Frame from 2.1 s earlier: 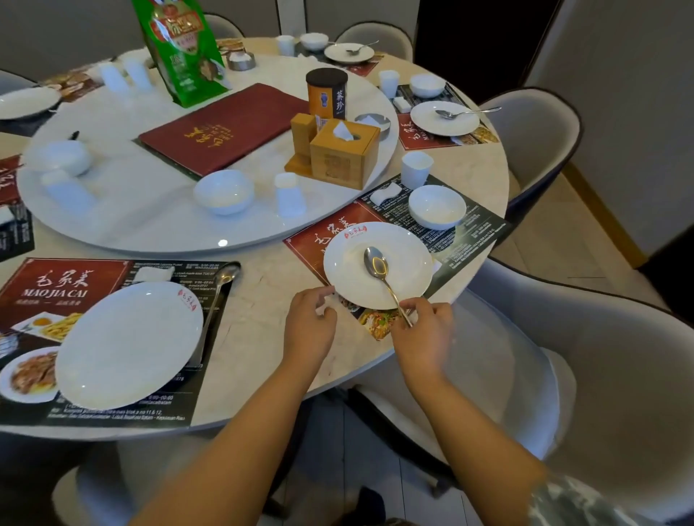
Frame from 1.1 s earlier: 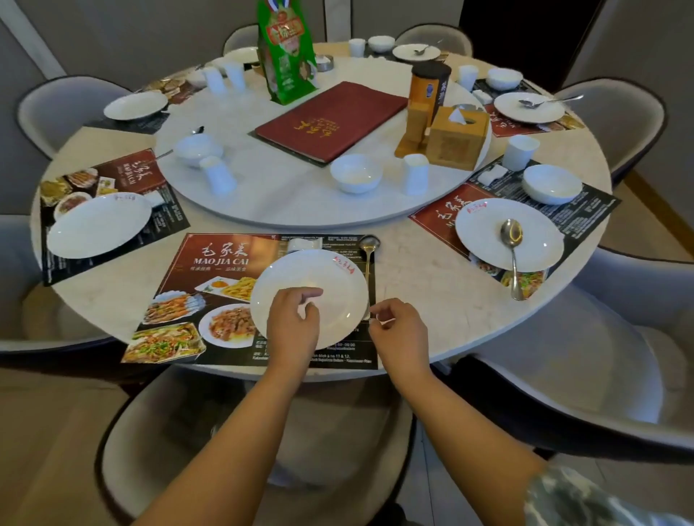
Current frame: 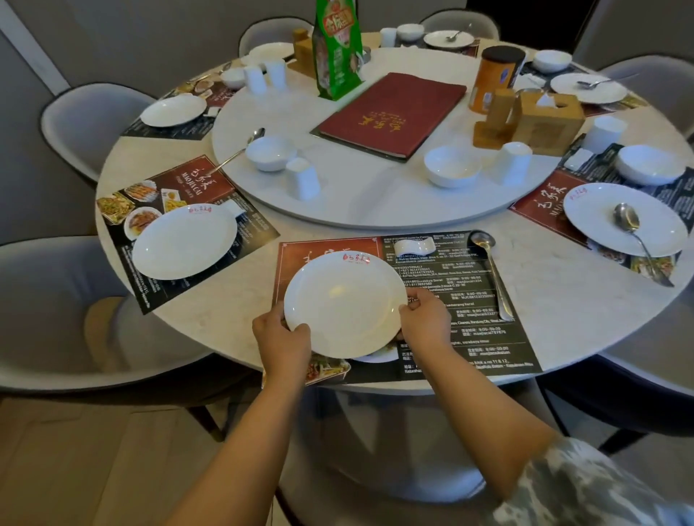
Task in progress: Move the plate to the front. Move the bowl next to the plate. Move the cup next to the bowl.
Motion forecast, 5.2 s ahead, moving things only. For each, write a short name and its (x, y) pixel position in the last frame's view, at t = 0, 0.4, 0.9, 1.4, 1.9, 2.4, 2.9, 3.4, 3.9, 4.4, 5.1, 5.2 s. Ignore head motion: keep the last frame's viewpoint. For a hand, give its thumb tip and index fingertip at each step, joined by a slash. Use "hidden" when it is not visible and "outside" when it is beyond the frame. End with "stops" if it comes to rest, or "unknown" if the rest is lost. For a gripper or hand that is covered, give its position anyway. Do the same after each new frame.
white plate with red logo: (345, 304) (338, 302) (325, 302) stops
small white bowl: (452, 166) (452, 166) (452, 166) (451, 164) (456, 197) (445, 275) (445, 286) stops
small white cup: (512, 163) (512, 163) (512, 163) (512, 163) (512, 163) (512, 163) (512, 163) (512, 163) (512, 159) (504, 158) (463, 230) (458, 233)
left hand: (306, 321)/(295, 301) (302, 316)/(280, 292) (400, 226)/(405, 212) (437, 174)/(428, 161) (423, 183)/(424, 177) (413, 271)/(420, 250) (416, 274)/(419, 261) (456, 199)/(469, 193) (476, 174)/(484, 165) (466, 158)/(481, 171) (450, 208)/(456, 201) (446, 212)/(454, 206)
right hand: (407, 306)/(402, 292) (395, 298)/(399, 286) (447, 219)/(445, 213) (464, 168)/(476, 166) (484, 204)/(487, 190) (481, 282)/(479, 264) (477, 280)/(478, 273) (498, 203)/(510, 188) (501, 161)/(535, 140) (498, 164)/(526, 141) (450, 242)/(484, 214) (447, 243)/(481, 218)

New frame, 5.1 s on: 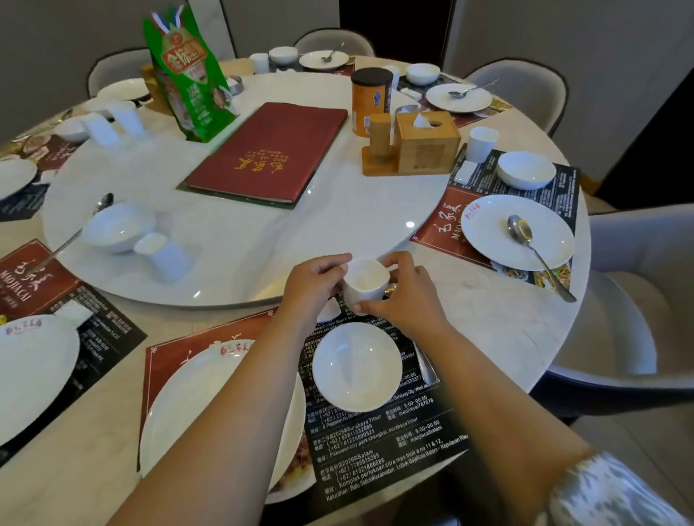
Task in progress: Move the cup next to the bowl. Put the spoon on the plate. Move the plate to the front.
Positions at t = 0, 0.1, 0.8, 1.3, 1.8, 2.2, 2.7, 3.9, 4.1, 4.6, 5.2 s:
metal spoon: (421, 360) (421, 360) (402, 309) (421, 303) (328, 358) (228, 448) (207, 447) (230, 446) stops
white plate with red logo: (28, 374) (28, 374) (28, 374) (28, 374) (28, 374) (28, 374) (28, 374) (28, 374) (27, 377) outside outside
left hand: (343, 266)/(349, 255) (340, 270)/(349, 259) (333, 276)/(344, 260) (327, 350)/(347, 338) (293, 501)/(307, 525) outside outside outside outside outside outside
right hand: (350, 310)/(381, 265) (348, 310)/(380, 269) (399, 318)/(403, 300) (435, 345)/(433, 330) (304, 444)/(312, 432) (240, 496)/(231, 484) (222, 517)/(220, 498) outside/(17, 415) outside/(49, 391) (18, 373)/(22, 371) outside

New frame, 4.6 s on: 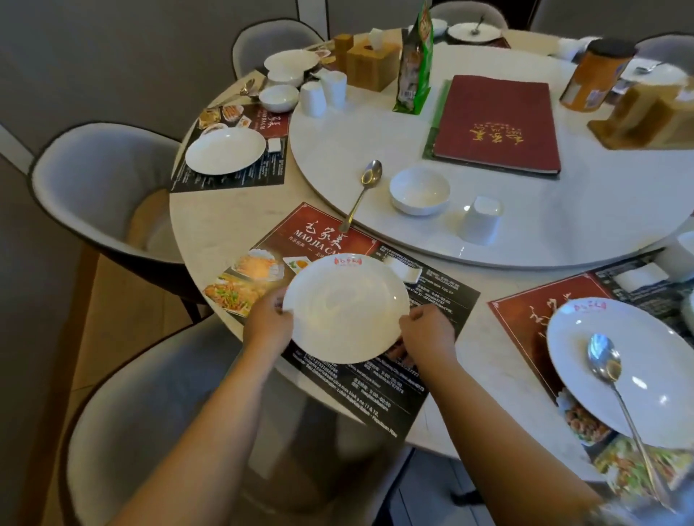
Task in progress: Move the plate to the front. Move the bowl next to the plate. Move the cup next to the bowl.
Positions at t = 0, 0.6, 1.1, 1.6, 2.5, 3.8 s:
white plate with red logo: (346, 308) (306, 284) (297, 281) stops
small white bowl: (420, 190) (420, 190) (420, 190) (417, 190) (389, 322) (394, 334)
left hand: (286, 311)/(294, 287) (249, 263)/(266, 243) (298, 228)/(309, 215) (391, 193)/(399, 179) (356, 304)/(370, 279) (441, 223)/(455, 219)
right hand: (406, 319)/(405, 317) (342, 314)/(345, 311) (372, 255)/(376, 256) (427, 205)/(449, 201) (425, 333)/(430, 314) (472, 223)/(489, 187)

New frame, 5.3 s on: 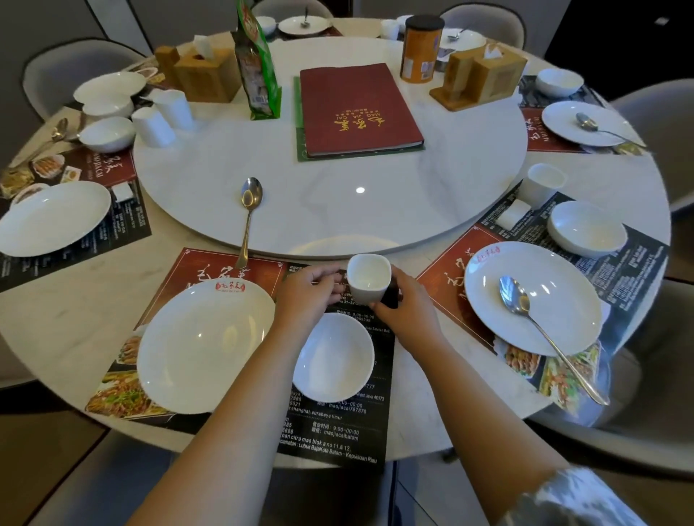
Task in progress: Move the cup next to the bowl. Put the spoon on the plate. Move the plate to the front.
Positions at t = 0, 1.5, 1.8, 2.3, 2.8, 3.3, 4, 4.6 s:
metal spoon: (247, 220) (235, 224) (253, 216) (244, 251) (219, 352) (209, 365) (208, 355) (208, 355)
left hand: (326, 280)/(341, 265) (145, 308)/(158, 291) (161, 314)/(173, 296) (159, 315)/(173, 296) (131, 349)/(149, 332) (103, 378)/(124, 358) outside outside
right hand: (369, 302)/(377, 268) (206, 283)/(214, 264) (231, 264)/(236, 245) (222, 300)/(229, 278) (196, 421)/(209, 391) (173, 445)/(193, 415) outside outside/(31, 251)

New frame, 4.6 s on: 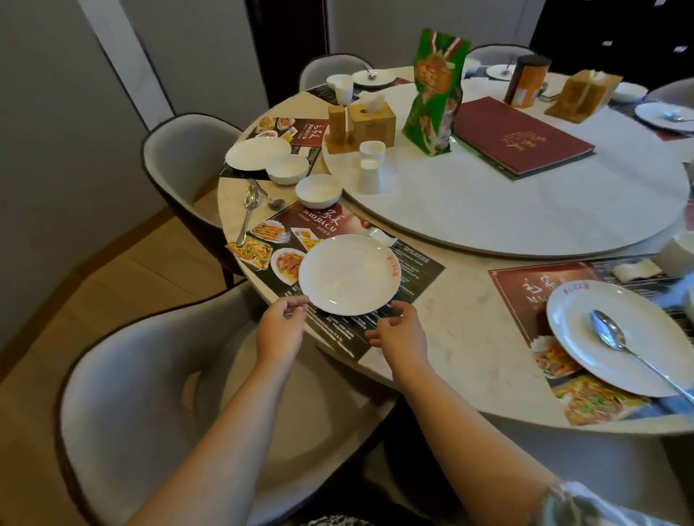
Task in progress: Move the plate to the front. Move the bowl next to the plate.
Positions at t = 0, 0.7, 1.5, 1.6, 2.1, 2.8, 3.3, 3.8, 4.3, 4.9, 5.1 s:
white plate with red logo: (349, 274) (321, 260) (293, 244) stops
small white bowl: (319, 191) (319, 191) (319, 191) (319, 191) (319, 191) (319, 191) (319, 191) (319, 191) (319, 190) (335, 211) (347, 239)
left hand: (298, 305)/(308, 296) (275, 270)/(276, 253) (253, 255)/(251, 240) (253, 255)/(251, 240) (232, 240)/(236, 230) (204, 197)/(213, 193) (219, 170)/(225, 168) (266, 157)/(270, 158) (312, 171)/(322, 170) (331, 189)/(345, 190) (344, 214)/(360, 216)
right hand: (383, 318)/(394, 302) (355, 279)/(369, 264) (329, 258)/(343, 255) (331, 261)/(342, 256) (290, 251)/(288, 240) (243, 218)/(241, 208) (242, 188)/(243, 178) (288, 189)/(292, 179) (321, 199)/(338, 196) (321, 230)/(342, 228) (331, 261)/(352, 258)

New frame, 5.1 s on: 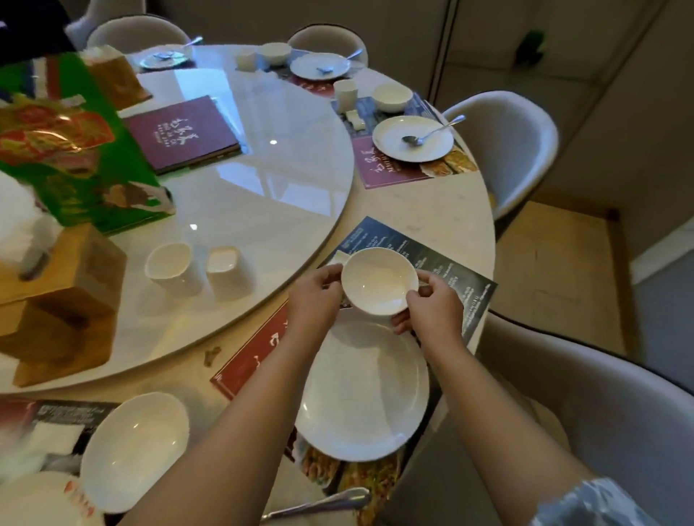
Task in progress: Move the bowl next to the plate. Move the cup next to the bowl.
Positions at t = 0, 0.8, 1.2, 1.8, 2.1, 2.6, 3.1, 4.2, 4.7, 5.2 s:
white plate with red logo: (361, 385) (361, 385) (350, 382) (341, 388) stops
small white bowl: (380, 281) (398, 281) (398, 281) (398, 280) (399, 288) stops
small white cup: (227, 272) (227, 272) (227, 272) (227, 272) (227, 272) (227, 272) (223, 265) (369, 219) (369, 223) (353, 250)
left hand: (339, 286)/(349, 262) (327, 303)/(333, 287) (297, 330)/(311, 314) (353, 295)/(362, 271) (356, 309)/(366, 286) (234, 313)/(237, 292) (199, 319)/(207, 301) (343, 225)/(342, 204) (345, 232)/(346, 215) (275, 353)/(295, 341)
right hand: (415, 297)/(410, 273) (427, 309)/(435, 301) (418, 349)/(407, 334) (427, 299)/(419, 293) (424, 301)/(425, 288) (268, 303)/(264, 274) (214, 276)/(211, 232) (357, 232)/(382, 207) (364, 244)/(384, 209) (323, 363)/(321, 350)

